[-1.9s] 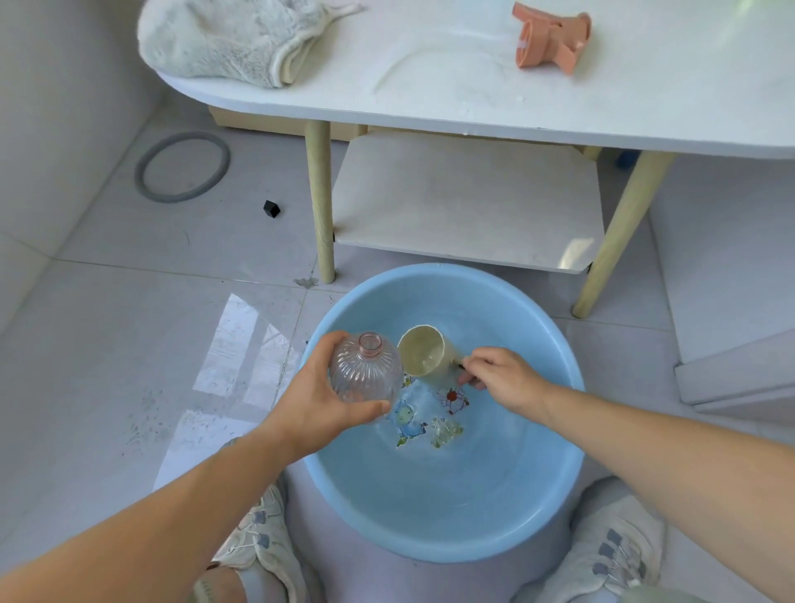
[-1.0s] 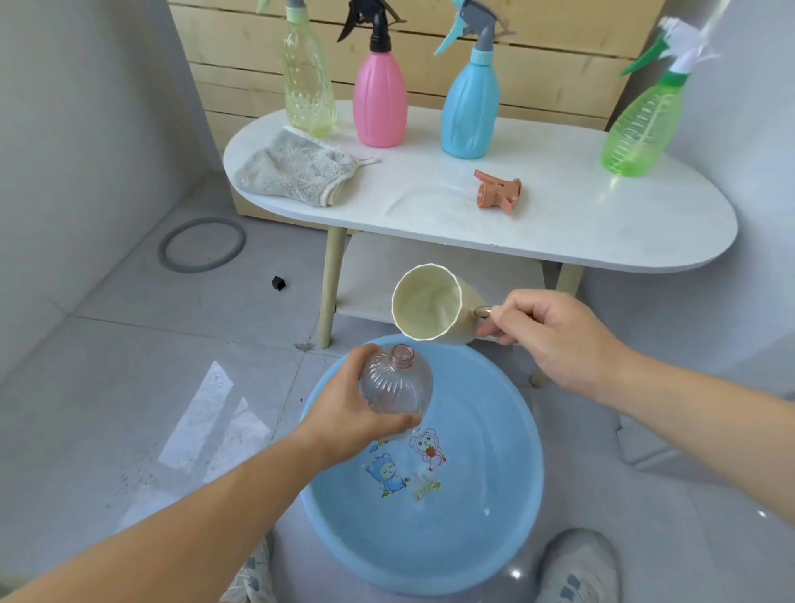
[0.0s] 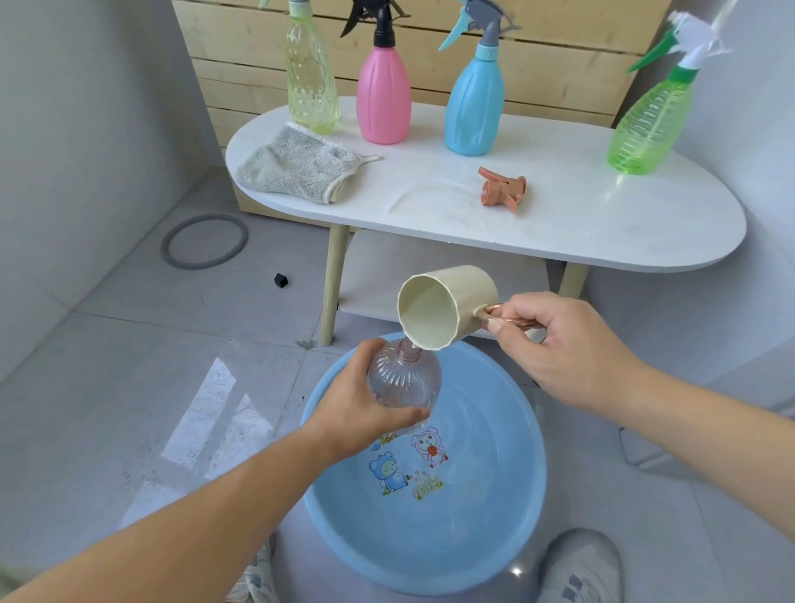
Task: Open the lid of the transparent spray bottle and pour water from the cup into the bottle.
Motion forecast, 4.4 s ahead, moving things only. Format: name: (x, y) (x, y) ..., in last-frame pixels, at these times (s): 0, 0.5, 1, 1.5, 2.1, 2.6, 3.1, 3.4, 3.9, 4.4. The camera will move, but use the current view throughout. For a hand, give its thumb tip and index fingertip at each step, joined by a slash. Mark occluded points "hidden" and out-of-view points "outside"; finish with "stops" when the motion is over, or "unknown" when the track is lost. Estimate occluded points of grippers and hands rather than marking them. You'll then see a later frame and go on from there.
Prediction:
transparent ribbed spray bottle: (405, 379) (403, 379) (403, 379) (403, 379) (404, 381) (402, 380) (403, 376) (410, 344) (486, 264) (537, 236)
cream cup with ring handle: (447, 306) (445, 303) (444, 298) (446, 293) (440, 294) (435, 292) (424, 291) (468, 223) (698, 85) (695, 152)
left hand: (424, 412)/(395, 347) (422, 411)/(391, 344) (422, 410)/(389, 344) (421, 412)/(390, 346) (423, 412)/(393, 348) (423, 412)/(391, 348) (425, 410)/(394, 341) (430, 379)/(403, 316) (504, 301)/(481, 225) (551, 273)/(537, 200)
right hand: (492, 321)/(505, 347) (492, 323)/(500, 345) (491, 323)/(504, 344) (492, 325)/(500, 341) (486, 332)/(498, 342) (486, 333)/(500, 345) (482, 340)/(492, 349) (517, 265)/(508, 295) (678, 156)/(645, 163) (715, 177)/(689, 190)

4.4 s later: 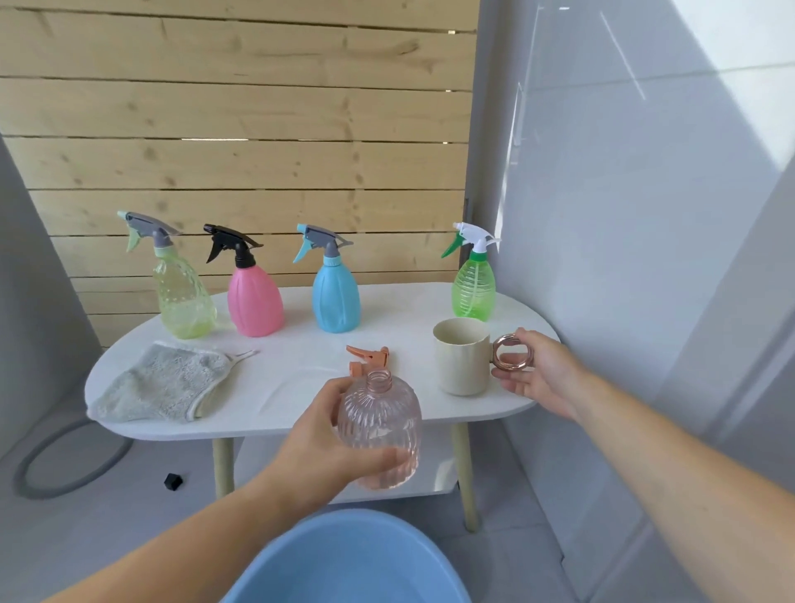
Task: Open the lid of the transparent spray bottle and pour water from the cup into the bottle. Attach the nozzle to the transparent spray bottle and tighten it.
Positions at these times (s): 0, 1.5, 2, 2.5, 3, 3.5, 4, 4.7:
transparent ribbed spray bottle: (380, 429) (234, 445) (200, 435) (212, 424) (239, 424) (228, 419) (235, 415) (242, 411)
salmon spray nozzle: (369, 361) (361, 346) (391, 259) (366, 265) (280, 327) (285, 321) stops
left hand: (399, 463)/(374, 394) (312, 482)/(286, 414) (302, 456)/(270, 397) (314, 445)/(280, 389) (334, 447)/(301, 386) (330, 441)/(313, 381) (331, 436)/(318, 379) (338, 428)/(320, 372)
right hand: (515, 334)/(503, 346) (346, 367)/(358, 371) (374, 290)/(377, 279) (362, 313)/(354, 288) (312, 350)/(284, 319) (315, 349)/(264, 295) (307, 350)/(282, 285) (302, 351)/(273, 290)

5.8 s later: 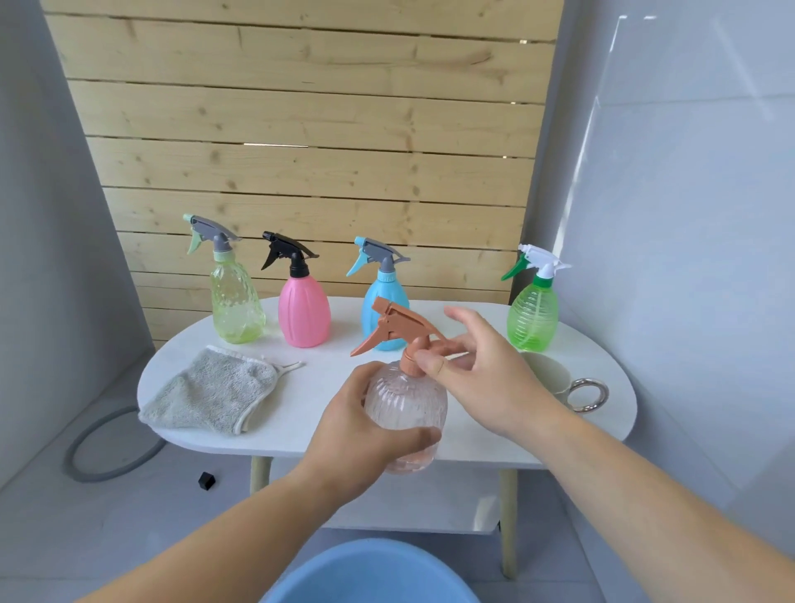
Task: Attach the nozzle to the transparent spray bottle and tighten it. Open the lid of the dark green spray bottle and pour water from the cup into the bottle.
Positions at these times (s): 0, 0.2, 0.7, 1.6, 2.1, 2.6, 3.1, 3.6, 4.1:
transparent ribbed spray bottle: (406, 414) (429, 377) (463, 323) stops
salmon spray nozzle: (404, 327) (425, 302) (460, 272) stops
dark green ribbed spray bottle: (533, 317) (533, 317) (533, 317) (533, 317) (538, 313) (520, 283) (366, 459) (361, 481) (349, 476)
white and green spray nozzle: (540, 262) (540, 262) (540, 262) (540, 262) (543, 259) (574, 193) (443, 357) (432, 384) (456, 374)
left hand: (434, 436)/(400, 374) (459, 394)/(419, 340) (487, 331)/(454, 298) (472, 330)/(436, 312) (468, 321)/(429, 307) (528, 348)/(493, 261) (390, 532)/(361, 430) (375, 545)/(353, 439) (356, 528)/(344, 446)
right hand: (413, 349)/(435, 310) (444, 322)/(443, 327) (474, 282)/(470, 274) (546, 253)/(550, 250) (541, 266)/(543, 259) (568, 202)/(576, 195) (413, 391)/(422, 373) (409, 419)/(407, 399) (432, 408)/(425, 388)

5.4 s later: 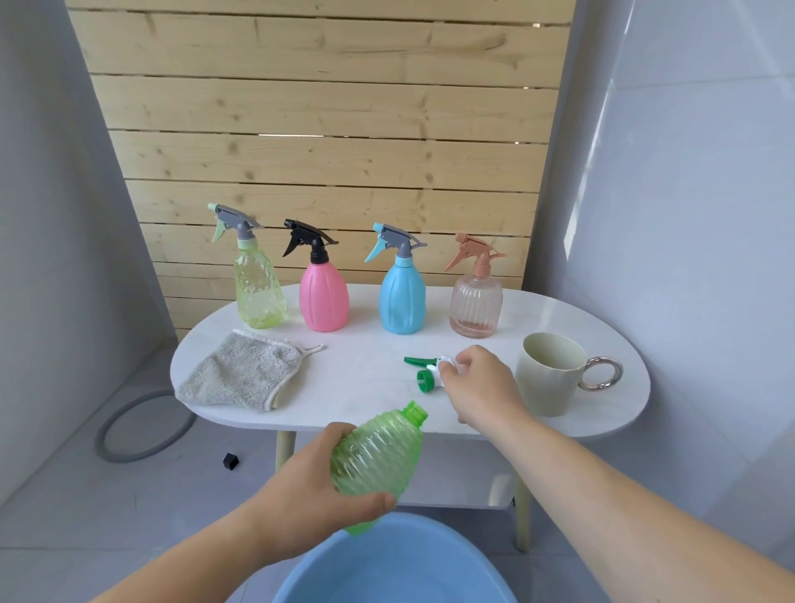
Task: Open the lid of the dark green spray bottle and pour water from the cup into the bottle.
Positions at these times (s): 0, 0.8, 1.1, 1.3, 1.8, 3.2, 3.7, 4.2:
cream cup with ring handle: (550, 373) (544, 373) (521, 378) (484, 427) (431, 592) outside outside (402, 523)
dark green ribbed spray bottle: (376, 460) (465, 460) (435, 477) (401, 528) outside outside outside (346, 595)
left hand: (392, 495)/(367, 440) (498, 506)/(466, 447) (457, 521)/(437, 459) (421, 598)/(400, 507) outside outside outside outside/(336, 581)
right hand: (444, 360)/(452, 362) (603, 372)/(598, 369) (575, 393)/(571, 409) (531, 450)/(537, 463) (456, 585)/outside outside outside (452, 535)/(457, 557)

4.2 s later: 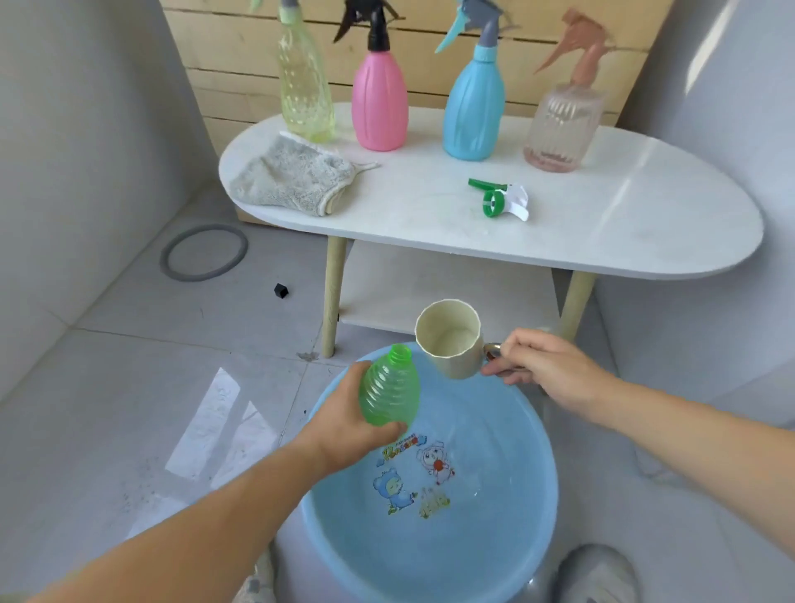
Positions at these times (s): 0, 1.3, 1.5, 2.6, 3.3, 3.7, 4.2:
cream cup with ring handle: (450, 338) (467, 240) (470, 237) (468, 231) (464, 224) (459, 224) (449, 275)
dark green ribbed spray bottle: (390, 390) (406, 355) (405, 355) (408, 362) (408, 363) (407, 364) (387, 364)
left hand: (403, 428)/(385, 374) (422, 401)/(405, 322) (421, 402)/(403, 324) (422, 407)/(407, 328) (421, 405)/(406, 328) (420, 407)/(405, 329) (398, 406)/(387, 334)
right hand: (501, 350)/(505, 365) (539, 263)/(552, 292) (542, 262)/(554, 289) (535, 270)/(543, 284) (541, 271)/(545, 282) (535, 279)/(538, 284) (499, 307)/(506, 331)

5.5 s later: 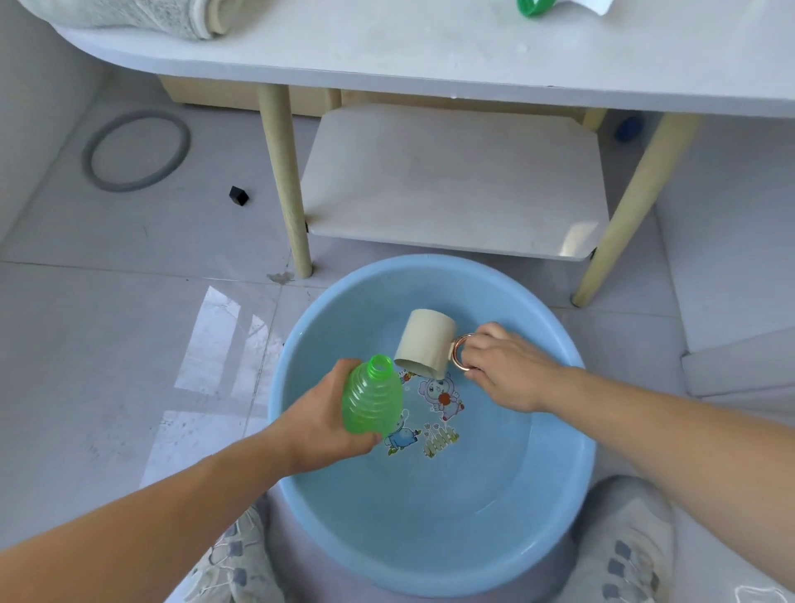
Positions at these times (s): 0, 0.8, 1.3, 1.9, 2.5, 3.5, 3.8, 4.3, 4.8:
cream cup with ring handle: (425, 343) (424, 358) (438, 291) outside hidden outside hidden hidden hidden
dark green ribbed spray bottle: (373, 399) (367, 397) (359, 366) (345, 336) (384, 299) (388, 300) (388, 300) (392, 305) (392, 307)
left hand: (380, 435)/(370, 372) (376, 434)/(363, 371) (369, 413)/(354, 328) (363, 425)/(339, 258) (404, 376)/(366, 234) (412, 380)/(376, 233) (416, 386)/(377, 240) stops
right hand: (465, 369)/(470, 370) (465, 374)/(478, 384) (509, 301)/(513, 322) outside/(749, 140) unknown

